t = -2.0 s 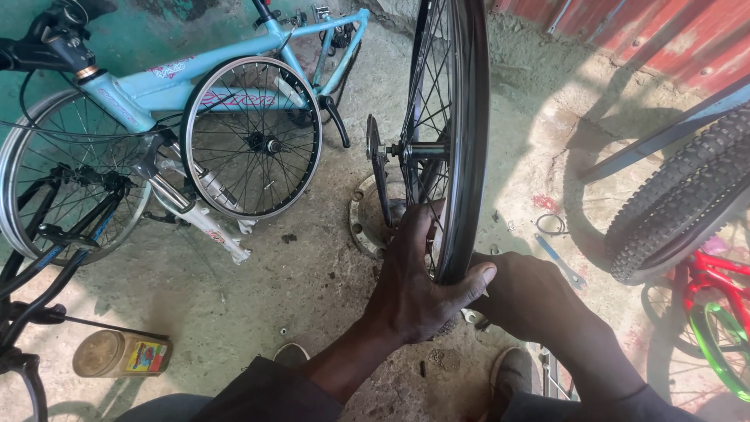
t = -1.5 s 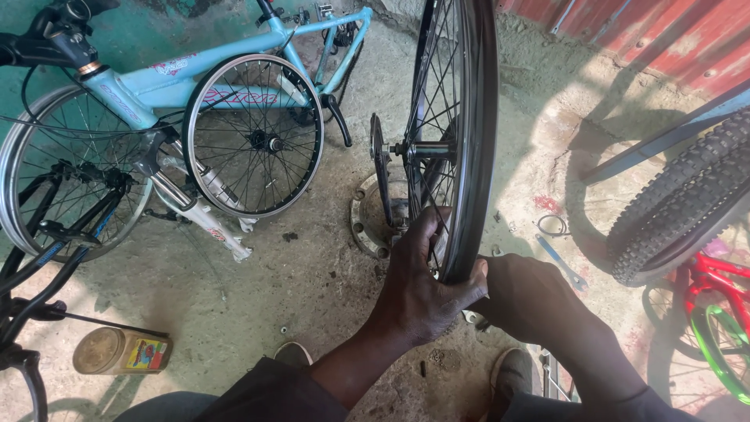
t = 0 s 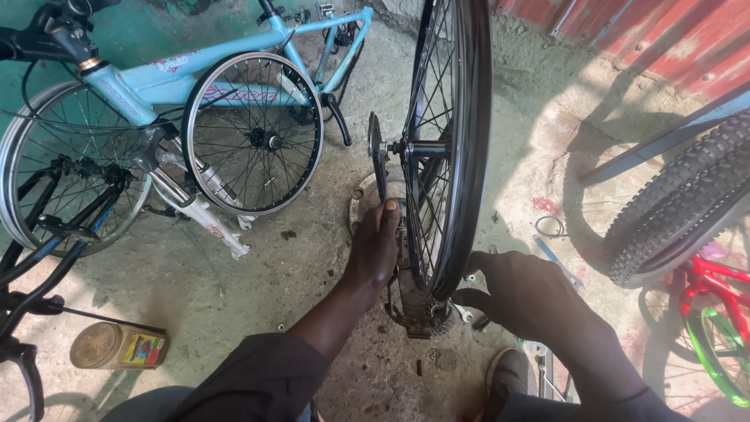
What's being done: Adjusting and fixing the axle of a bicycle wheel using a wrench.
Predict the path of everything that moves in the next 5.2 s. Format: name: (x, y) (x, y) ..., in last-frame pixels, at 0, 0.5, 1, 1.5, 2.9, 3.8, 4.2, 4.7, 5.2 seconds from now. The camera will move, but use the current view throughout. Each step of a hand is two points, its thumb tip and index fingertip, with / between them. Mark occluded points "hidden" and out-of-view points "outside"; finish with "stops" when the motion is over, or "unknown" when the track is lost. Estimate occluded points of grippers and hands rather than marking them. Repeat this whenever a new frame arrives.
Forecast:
left hand: (389, 203)/(398, 209) (358, 176)/(410, 206) (389, 200)/(394, 216) (401, 210)/(402, 224) (406, 213)/(421, 233) (384, 191)/(402, 215) (390, 195)/(405, 218) (394, 200)/(406, 220) (412, 214)/(417, 238)
right hand: (459, 302)/(469, 275) (463, 303)/(470, 278) (455, 314)/(473, 300) (453, 314)/(465, 303) (462, 314)/(474, 292) (452, 314)/(462, 304) stops

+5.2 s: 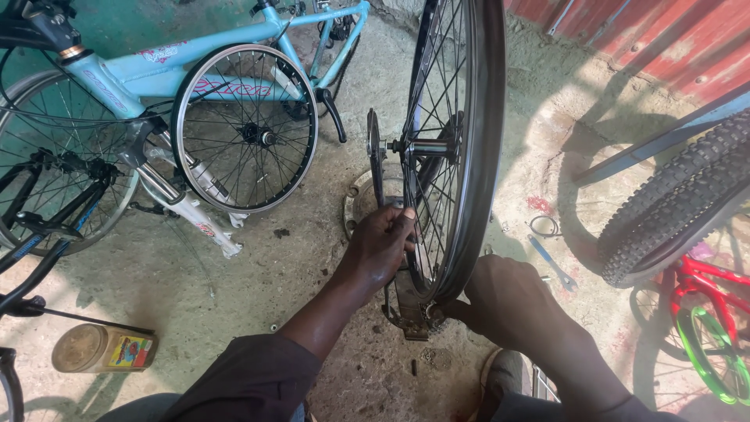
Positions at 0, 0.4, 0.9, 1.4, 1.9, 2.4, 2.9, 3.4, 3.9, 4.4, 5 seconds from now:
left hand: (408, 212)/(413, 237) (396, 213)/(409, 222) (372, 189)/(391, 201) (372, 187)/(412, 206) (390, 200)/(398, 212) (391, 205)/(392, 207) (396, 202)/(396, 205) (361, 189)/(395, 207) (396, 208)/(413, 191) (383, 208)/(391, 191) (365, 191)/(399, 211)
right hand: (450, 311)/(456, 303) (443, 296)/(479, 292) (469, 261)/(481, 262) (478, 249)/(493, 256) (465, 274)/(486, 258) (451, 301)/(473, 282) (438, 296)/(477, 291) (457, 284)/(480, 270) (454, 279)/(488, 271) (453, 274)/(495, 276) (452, 270)/(488, 273)

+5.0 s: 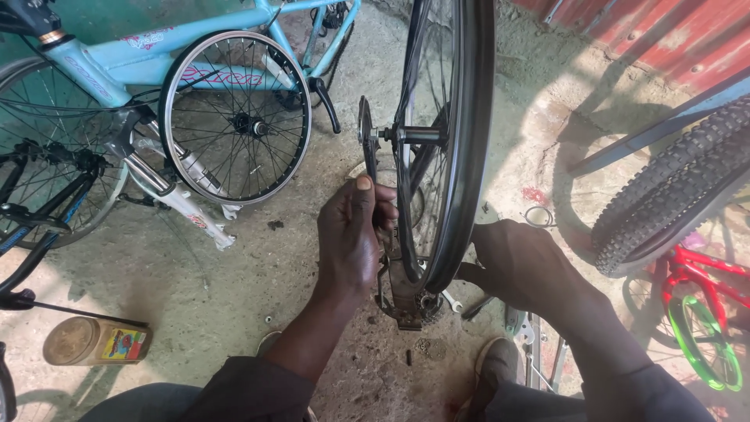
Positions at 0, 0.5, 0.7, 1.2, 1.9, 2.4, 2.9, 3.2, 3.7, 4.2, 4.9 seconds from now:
left hand: (361, 180)/(395, 200) (388, 199)/(405, 201) (391, 192)/(412, 175) (387, 198)/(414, 193) (396, 210)/(407, 218) (337, 183)/(399, 224) (377, 192)/(397, 201) (379, 194)/(399, 200) (388, 200)/(405, 207) (407, 201)/(411, 154) (355, 171)/(410, 186)
right hand: (449, 260)/(485, 262) (452, 268)/(492, 267) (448, 267)/(493, 269) (450, 266)/(494, 271) (449, 264)/(493, 270) (444, 264)/(489, 268) (453, 270)/(493, 273) (452, 271)/(491, 276) (448, 272)/(491, 277) (438, 273)/(482, 278) (448, 269)/(484, 278)

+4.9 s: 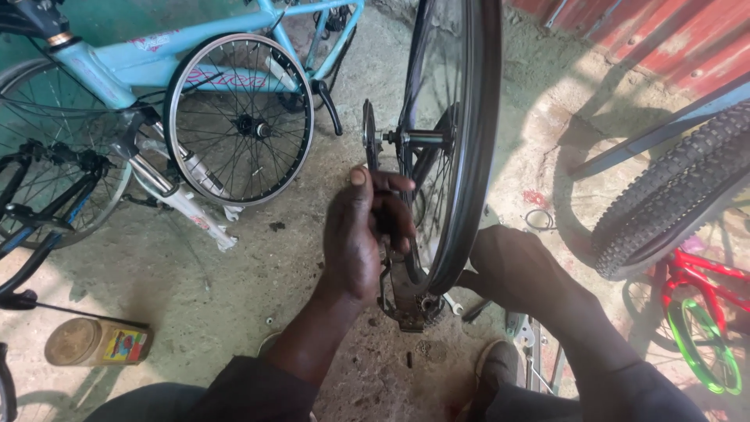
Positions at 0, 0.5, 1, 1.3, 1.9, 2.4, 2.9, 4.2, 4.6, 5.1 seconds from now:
left hand: (354, 177)/(409, 192) (383, 202)/(403, 216) (418, 207)/(424, 169) (418, 210)/(422, 161) (424, 210)/(417, 194) (414, 222)/(416, 209) (395, 185)/(420, 246) (385, 215)/(392, 232) (393, 219)/(395, 235) (393, 213)/(402, 232)
right hand: (446, 274)/(483, 282) (450, 278)/(487, 282) (434, 294)/(464, 293) (441, 292)/(460, 293) (446, 234)/(445, 244) (453, 236)/(452, 247) (470, 234)/(471, 251) (447, 289)/(479, 284) (447, 307)/(452, 297) (450, 311)/(469, 293)

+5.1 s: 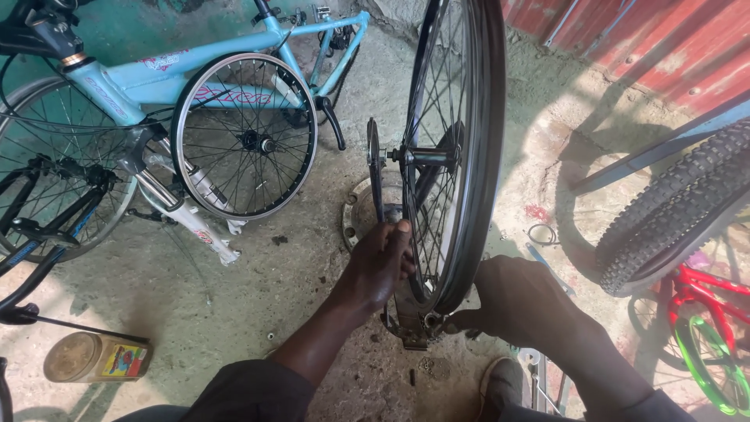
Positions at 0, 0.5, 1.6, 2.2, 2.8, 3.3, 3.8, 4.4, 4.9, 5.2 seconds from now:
left hand: (401, 224)/(410, 243) (392, 209)/(400, 217) (395, 208)/(404, 203) (389, 206)/(401, 180) (407, 217)/(427, 217) (407, 225)/(420, 230) (400, 215)/(405, 209) (409, 219)/(406, 206) (408, 216)/(414, 201) (398, 215)/(398, 199)
right hand: (457, 323)/(476, 304) (471, 309)/(479, 294) (456, 308)/(474, 291) (455, 308)/(466, 291) (445, 302)/(491, 302) (453, 306)/(478, 296) (451, 305)/(480, 294) (446, 303)/(483, 298) (449, 303)/(481, 295) (446, 298)/(486, 300)

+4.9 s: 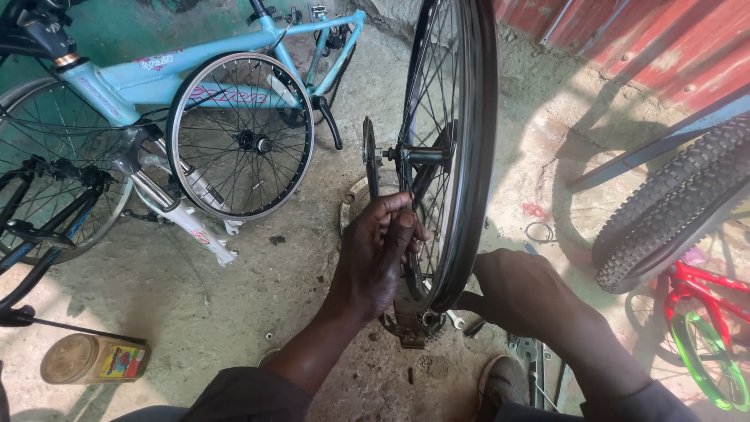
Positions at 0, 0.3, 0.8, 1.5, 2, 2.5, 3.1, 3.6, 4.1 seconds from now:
left hand: (407, 214)/(413, 199) (398, 213)/(397, 198) (412, 228)/(421, 242) (402, 243)/(413, 248) (394, 215)/(414, 234) (410, 222)/(409, 231) (405, 239)/(401, 237) (401, 223)/(404, 225) (409, 226)/(407, 226)

